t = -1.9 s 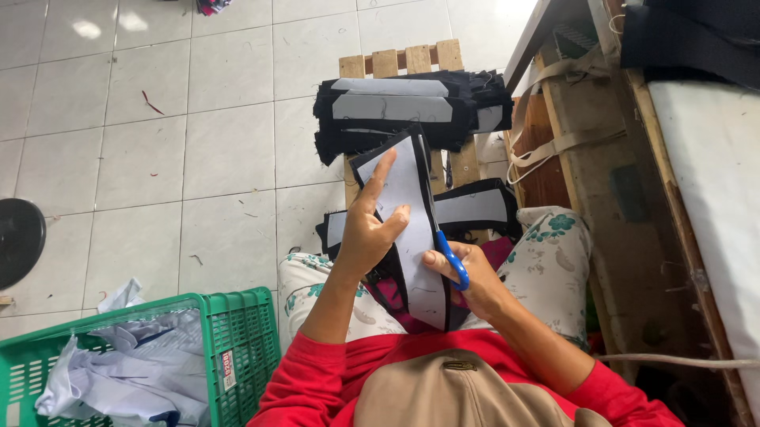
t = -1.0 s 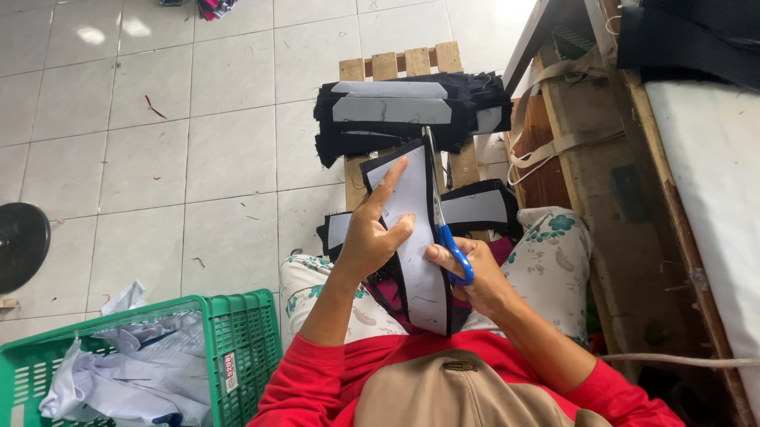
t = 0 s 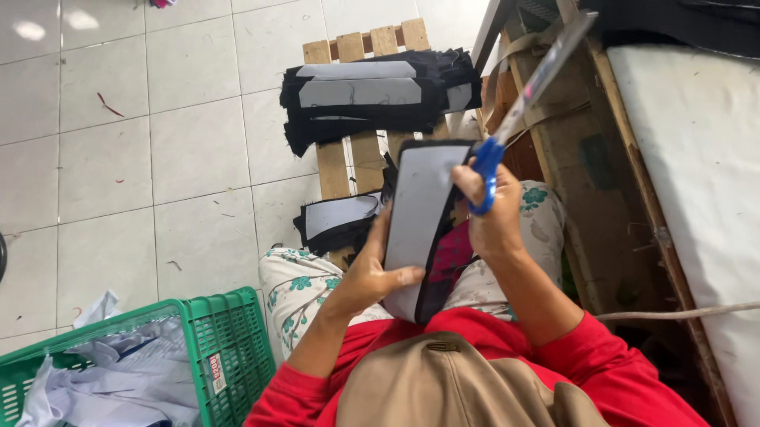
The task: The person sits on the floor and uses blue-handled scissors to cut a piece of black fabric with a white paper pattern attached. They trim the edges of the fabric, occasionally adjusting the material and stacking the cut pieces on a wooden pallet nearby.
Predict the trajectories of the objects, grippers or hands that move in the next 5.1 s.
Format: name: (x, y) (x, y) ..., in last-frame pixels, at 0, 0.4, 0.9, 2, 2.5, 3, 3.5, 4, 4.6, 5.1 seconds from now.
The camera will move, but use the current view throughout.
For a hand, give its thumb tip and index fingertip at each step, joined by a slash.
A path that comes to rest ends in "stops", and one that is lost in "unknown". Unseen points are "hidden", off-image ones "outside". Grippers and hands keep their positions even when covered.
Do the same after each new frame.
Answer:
blue-handled scissors: (505, 133) (476, 147) (418, 190) (410, 232) (410, 230) (410, 232) (410, 231) (413, 223) (414, 220) (419, 219)
black fabric piece with white pattern: (416, 225) (415, 165) (350, 171) (332, 163) (332, 160) (326, 159) (331, 165) (345, 177) (352, 187) (357, 189)
left hand: (425, 274)/(393, 202) (400, 249)/(408, 255) (354, 195)/(366, 190) (364, 176)/(349, 158) (360, 175)/(345, 158) (351, 173)/(334, 157) (358, 178)/(342, 161) (371, 193)/(363, 182) (384, 201)/(377, 191) (391, 203)/(386, 196)
right hand: (455, 166)/(466, 170) (422, 178)/(429, 169) (401, 248)/(402, 236) (410, 285)/(410, 279) (406, 279)/(409, 277) (403, 274)/(416, 281) (401, 268)/(416, 278) (402, 261)/(413, 272) (403, 258)/(415, 271) (407, 255)/(417, 269)

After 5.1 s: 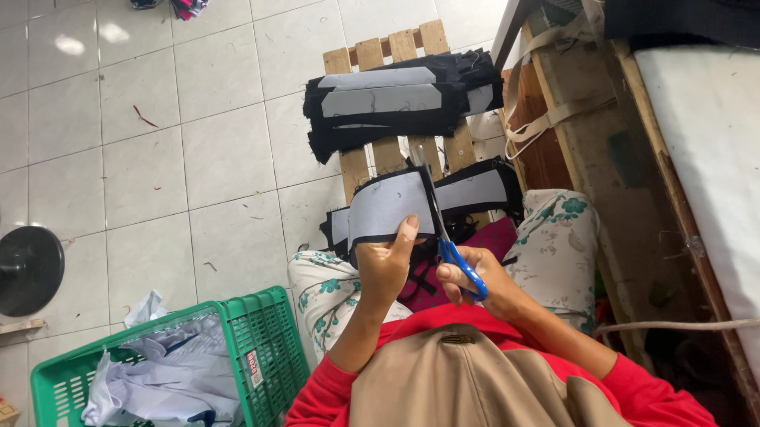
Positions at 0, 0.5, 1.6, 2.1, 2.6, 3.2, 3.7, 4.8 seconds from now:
blue-handled scissors: (443, 232) (474, 212) (515, 241) (517, 254) (512, 252) (555, 216) (461, 184) (437, 247)
black fabric piece with white pattern: (382, 205) (327, 160) (409, 161) stops
black fabric piece with white pattern: (457, 193) (457, 193) (457, 193) (457, 193) (442, 219) (453, 240) (379, 264) (341, 219)
left hand: (416, 220)/(411, 213) (343, 172)/(349, 172) (441, 244)/(448, 234) (394, 221)/(391, 201) (387, 226)/(383, 219) (403, 189)/(401, 191) (374, 246)/(444, 239) (395, 206)/(383, 199)
right hand: (432, 268)/(442, 281) (463, 242)/(465, 260) (500, 263)/(502, 278) (500, 275)/(501, 291) (495, 276)/(500, 292) (554, 274)/(497, 228) (410, 240)/(411, 224) (441, 297)/(434, 289)

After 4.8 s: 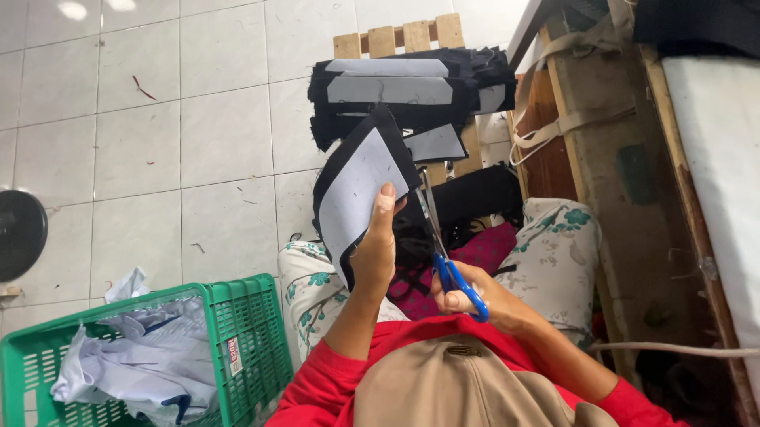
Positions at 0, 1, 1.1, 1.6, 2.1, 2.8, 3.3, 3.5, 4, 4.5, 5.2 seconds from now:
blue-handled scissors: (439, 247) (437, 255) (437, 256) (442, 251) (449, 244) (452, 240) (451, 243) (450, 243) (457, 239) (463, 242) (437, 255)
black fabric piece with white pattern: (354, 196) (361, 199) (359, 200) (372, 218) (382, 228) (386, 234) (383, 231) (383, 231) (384, 235) (364, 162) (379, 173)
left hand: (399, 200)/(387, 192) (386, 204)/(378, 194) (393, 214)/(385, 206) (410, 213)/(396, 210) (430, 219)/(410, 214) (434, 225)/(421, 220) (429, 228)/(422, 222) (425, 225)/(417, 219) (433, 242)/(420, 237) (383, 185)/(363, 157) (375, 193)/(360, 148)
right hand: (440, 299)/(432, 290) (430, 295)/(444, 306) (429, 296)/(445, 307) (429, 287)/(444, 302) (438, 280)/(443, 289) (437, 274)/(442, 287) (434, 276)/(446, 294) (434, 279)/(444, 293) (444, 272)/(453, 291) (449, 278)/(447, 280) (436, 296)/(438, 301)

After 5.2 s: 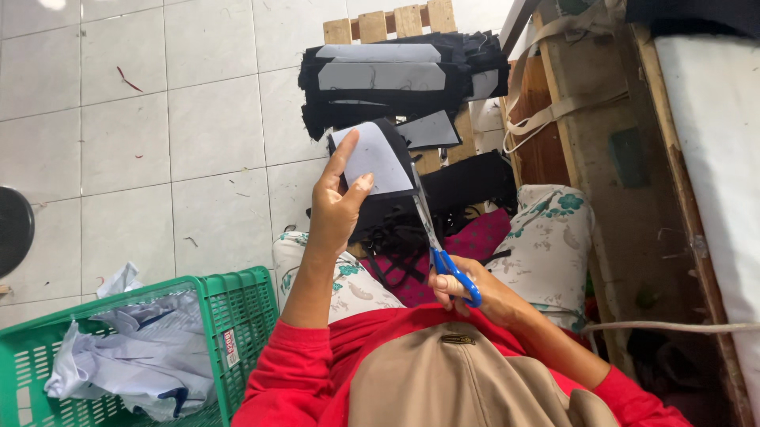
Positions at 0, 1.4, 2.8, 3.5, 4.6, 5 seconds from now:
black fabric piece with white pattern: (374, 157) (379, 173) (389, 185) (400, 197) (404, 210) (403, 204)
left hand: (370, 178)/(354, 132) (376, 198)/(368, 150) (388, 213)/(381, 163) (403, 237)/(393, 168) (408, 229)/(385, 166) (402, 216)/(391, 168)
right hand: (433, 282)/(435, 286) (432, 283)/(442, 291) (435, 282)/(451, 298) (435, 281)/(449, 295) (433, 279)/(444, 297) (435, 283)/(442, 297)

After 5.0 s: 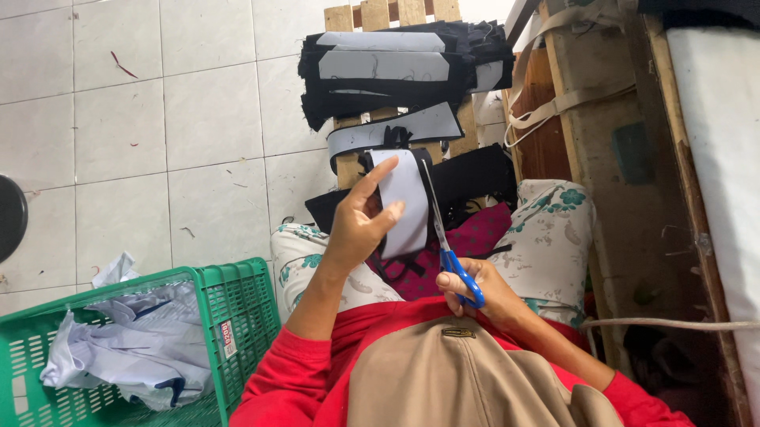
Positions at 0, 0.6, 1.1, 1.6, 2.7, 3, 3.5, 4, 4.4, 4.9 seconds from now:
black fabric piece with white pattern: (405, 196) (413, 209) (413, 208) (418, 204) (410, 195) (411, 202) (411, 203) (408, 199) (414, 203) (405, 193)
left hand: (404, 209)/(393, 159) (419, 236)/(404, 164) (420, 235)/(402, 162) (423, 237)/(411, 165) (412, 200)/(407, 168) (420, 230)/(403, 160) (422, 235)/(407, 163) (415, 219)/(405, 162) (427, 239)/(407, 167) (412, 205)/(389, 152)

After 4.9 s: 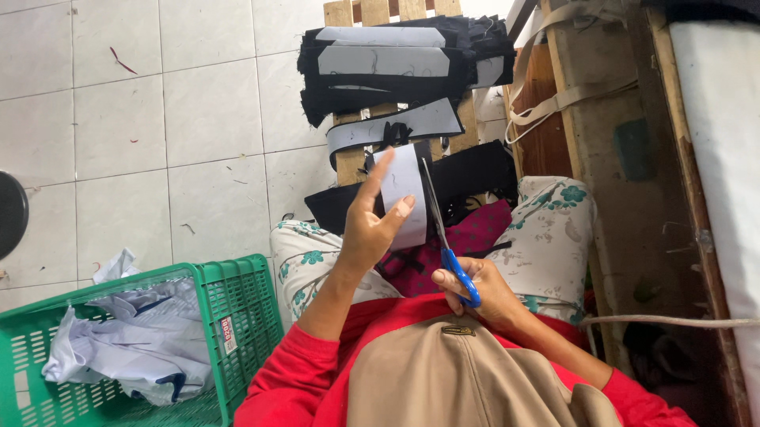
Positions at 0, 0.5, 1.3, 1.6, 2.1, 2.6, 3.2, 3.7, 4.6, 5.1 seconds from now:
blue-handled scissors: (444, 241) (448, 239) (442, 210) (435, 164) (438, 160) (458, 154) (454, 154) (450, 157) (450, 165) (455, 165)
black fabric piece with white pattern: (404, 190) (413, 194) (404, 165) (396, 113) (407, 93) (436, 89) (426, 87) (422, 92) (424, 112) (428, 128)
left hand: (410, 202)/(388, 148) (428, 232)/(403, 156) (419, 190)/(398, 124) (412, 144)/(381, 60) (409, 98)/(387, 42) (447, 126)/(424, 38) (436, 128)/(407, 37) (433, 135)/(408, 49) (424, 145)/(417, 73) (425, 162)/(428, 95)
right hand: (434, 273)/(444, 290) (435, 271)/(443, 288) (427, 241)/(435, 255) (420, 201)/(428, 218) (422, 195)/(433, 214) (440, 191)/(442, 209) (433, 190)/(443, 212) (430, 192)/(439, 214) (428, 200)/(437, 221) (434, 198)/(440, 218)

